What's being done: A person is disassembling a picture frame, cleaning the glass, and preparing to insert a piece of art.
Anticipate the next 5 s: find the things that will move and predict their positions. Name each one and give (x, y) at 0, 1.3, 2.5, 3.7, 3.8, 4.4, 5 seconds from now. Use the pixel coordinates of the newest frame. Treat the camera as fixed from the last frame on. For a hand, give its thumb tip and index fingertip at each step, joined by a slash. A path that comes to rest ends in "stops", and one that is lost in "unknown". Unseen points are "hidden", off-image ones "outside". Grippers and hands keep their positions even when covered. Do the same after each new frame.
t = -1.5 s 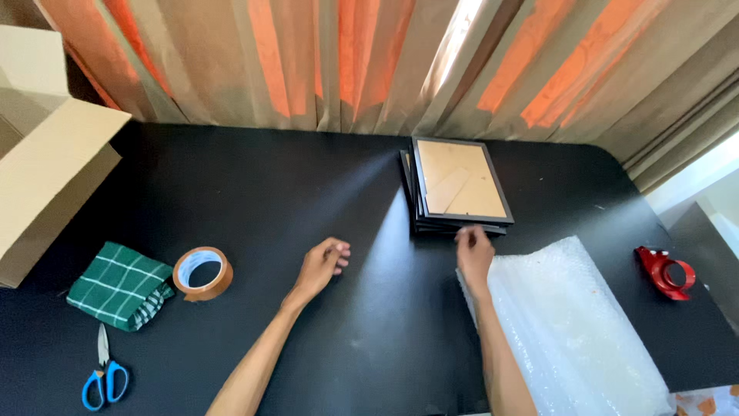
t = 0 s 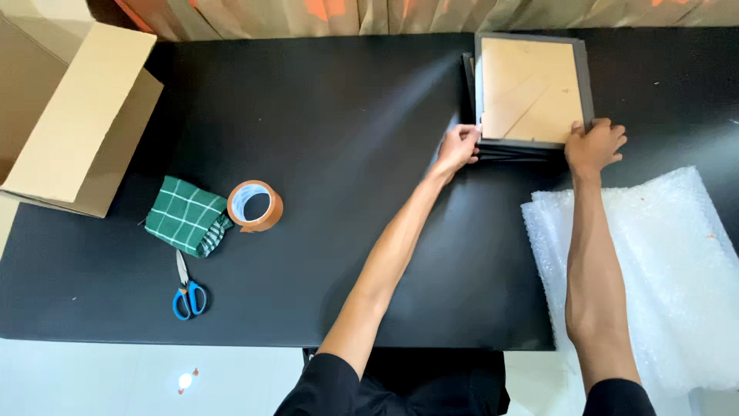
dark gray picture frame: (532, 90) (430, 121) (397, 199) (396, 211) stops
brown backing board with stand: (531, 90) (430, 121) (397, 199) (396, 211) stops
left hand: (481, 128)/(478, 131) (377, 166)/(378, 162) (342, 227)/(345, 224) (339, 239)/(343, 235) (339, 240)/(343, 235) (339, 240)/(343, 236) (325, 242)/(331, 237)
right hand: (580, 127)/(593, 127) (488, 139)/(487, 148) (449, 214)/(452, 222) (453, 226)/(455, 235) (452, 226)/(455, 235) (451, 225)/(454, 234) (453, 222)/(457, 227)

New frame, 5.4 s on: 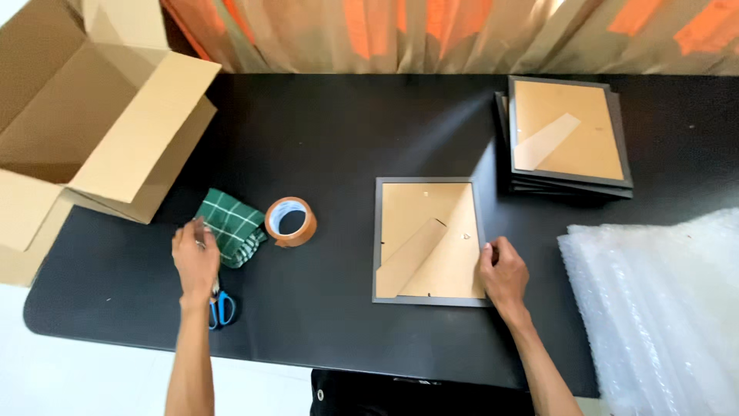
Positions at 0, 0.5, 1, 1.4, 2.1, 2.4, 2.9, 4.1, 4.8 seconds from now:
small wooden-handled tool: hidden (198, 215) (209, 210) (348, 210) (408, 233) (407, 240) (400, 239) (398, 236) (373, 231)
green checked cloth: (230, 226) (248, 242) stops
left hand: (209, 227)/(206, 222) (229, 238)/(228, 237) (204, 217)/(197, 217) (329, 219)/(339, 211) (356, 223)/(368, 221) (360, 232)/(371, 219) (365, 236)/(372, 221) (369, 245)/(374, 223) (368, 245)/(371, 225)
right hand: (486, 248)/(487, 254) (484, 249)/(485, 251) (486, 247)/(487, 250) (453, 232)/(452, 228) (418, 238)/(416, 237) (415, 240)/(411, 240) (407, 239)/(408, 240) (405, 238)/(406, 238) (388, 226)/(378, 225)

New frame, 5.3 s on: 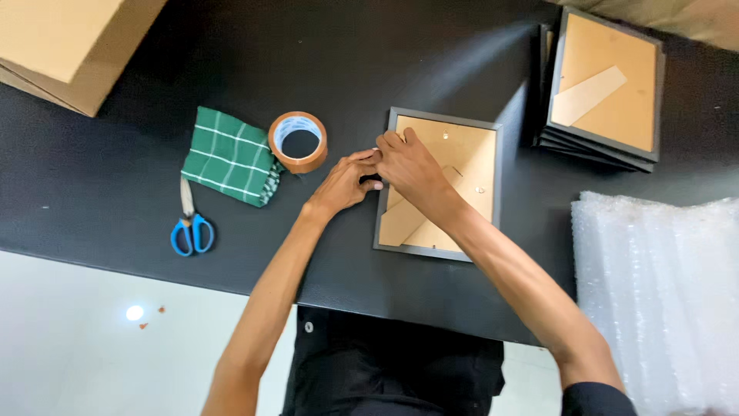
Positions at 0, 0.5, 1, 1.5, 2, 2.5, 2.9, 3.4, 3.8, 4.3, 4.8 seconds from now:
small wooden-handled tool: (426, 186) (450, 201) (474, 217) (470, 226) (469, 227) (463, 236) (462, 239) (461, 243) (467, 239) (475, 233) (485, 226)
left hand: (387, 185)/(390, 174) (390, 184)/(394, 168) (409, 196)/(417, 168) (422, 220)/(426, 202) (422, 219)/(425, 204) (420, 220)/(424, 204) (421, 220)/(425, 203) (418, 220)/(427, 204) (419, 220)/(427, 204) (422, 221)/(428, 205) (419, 213)/(424, 203)
right hand: (399, 164)/(388, 161) (400, 166)/(395, 166) (462, 212)/(464, 210) (448, 225)/(455, 215) (443, 227)/(453, 220) (440, 237)/(436, 224) (448, 251)/(433, 235) (444, 245)/(432, 224) (445, 255)/(436, 254) (457, 244)/(444, 227) (469, 229)/(463, 217)

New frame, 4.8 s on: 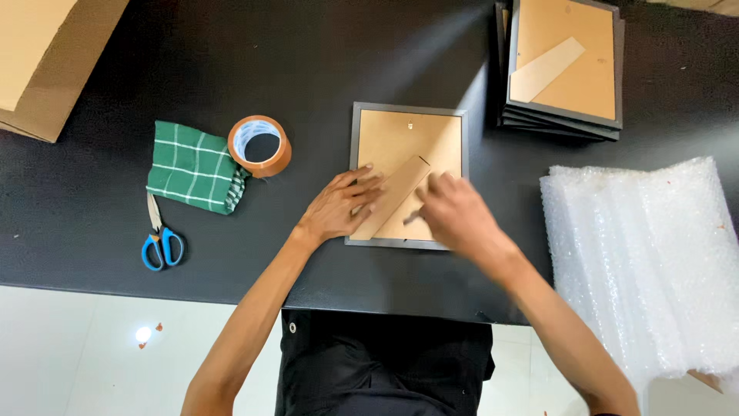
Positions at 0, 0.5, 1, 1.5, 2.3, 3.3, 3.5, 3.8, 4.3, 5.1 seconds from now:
brown backing board with stand: (408, 176) (408, 176) (408, 176) (408, 176) (408, 176) (412, 198) (419, 176) (422, 171) (414, 120) (261, 32)
small wooden-handled tool: (423, 209) (450, 131) (386, 96) (351, 84) stops
left hand: (377, 204)/(383, 193) (348, 164)/(355, 154) (347, 169)/(352, 153) (347, 166)/(352, 149) (395, 214)/(395, 178) (404, 236)/(395, 214) (411, 229)/(396, 209) (411, 223)/(396, 198) (347, 158)/(351, 155) (203, 50)/(206, 50)
right hand: (428, 214)/(420, 203) (449, 131)/(450, 130) (383, 95)/(387, 96) (348, 82)/(350, 82) (454, 186)/(460, 172) (468, 202)/(472, 194) (477, 193)/(473, 193) (488, 191)/(476, 205) (481, 141)/(469, 155) (462, 135)/(457, 132)

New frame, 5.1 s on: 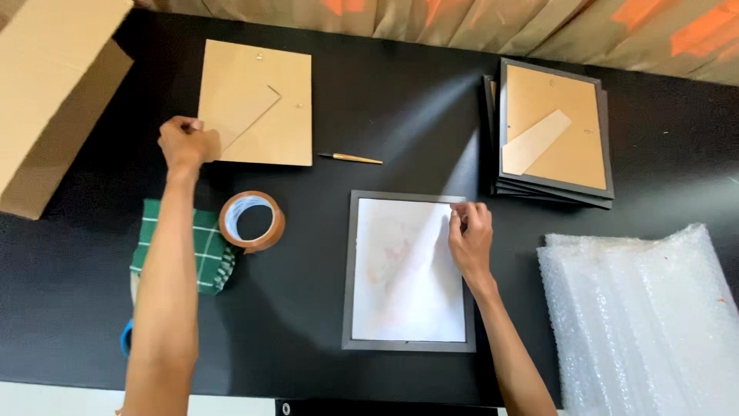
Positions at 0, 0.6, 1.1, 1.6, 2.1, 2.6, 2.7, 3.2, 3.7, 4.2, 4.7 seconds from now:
brown backing board with stand: (256, 103) (257, 113) (252, 122) stops
small wooden-handled tool: (351, 158) (351, 158) (351, 158) (351, 158) (351, 158) (345, 177) (343, 171) (372, 160) (392, 193) (383, 195) (382, 194)
left hand: (198, 124)/(201, 124) (198, 130)/(196, 132) (323, 208)/(329, 202) (363, 241)/(367, 224) (344, 233)/(350, 220) (344, 229)/(349, 220) (344, 228)/(349, 221) (342, 230)/(348, 222) (348, 227)/(346, 218) (355, 233)/(351, 220) (354, 232)/(351, 221)
right hand: (456, 213)/(451, 210) (461, 224)/(462, 216) (460, 231)/(459, 218) (450, 232)/(451, 219) (380, 179)/(381, 161) (372, 168)/(376, 168) (364, 175)/(368, 167) (377, 172)/(376, 164) (396, 186)/(396, 184) (378, 193)/(381, 194) (372, 195)/(374, 194)

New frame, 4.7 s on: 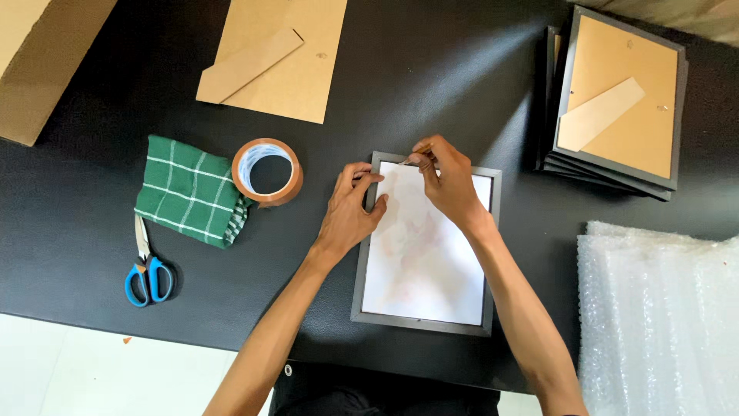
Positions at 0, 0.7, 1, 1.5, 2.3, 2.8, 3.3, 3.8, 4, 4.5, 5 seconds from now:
small wooden-handled tool: (424, 155) (419, 150) (419, 150) (419, 151) (422, 152) (432, 158) (443, 157) (478, 134) (469, 123) (463, 132) (471, 152)
left hand: (384, 196)/(382, 182) (384, 196)/(382, 183) (384, 196)/(382, 182) (385, 191)/(382, 171) (390, 192)/(391, 168) (397, 198)/(393, 173) (404, 208)/(395, 180) (404, 206)/(407, 188) (401, 204)/(403, 173) (392, 194)/(373, 162) (384, 207)/(376, 180)
right hand: (412, 155)/(414, 154) (409, 146)/(412, 148) (409, 146)/(412, 148) (410, 148)/(412, 151) (419, 149)/(419, 150) (431, 156)/(432, 156) (446, 153)/(444, 155) (488, 126)/(484, 127) (482, 122)/(480, 119) (489, 143)/(486, 136) (479, 219)/(487, 203)

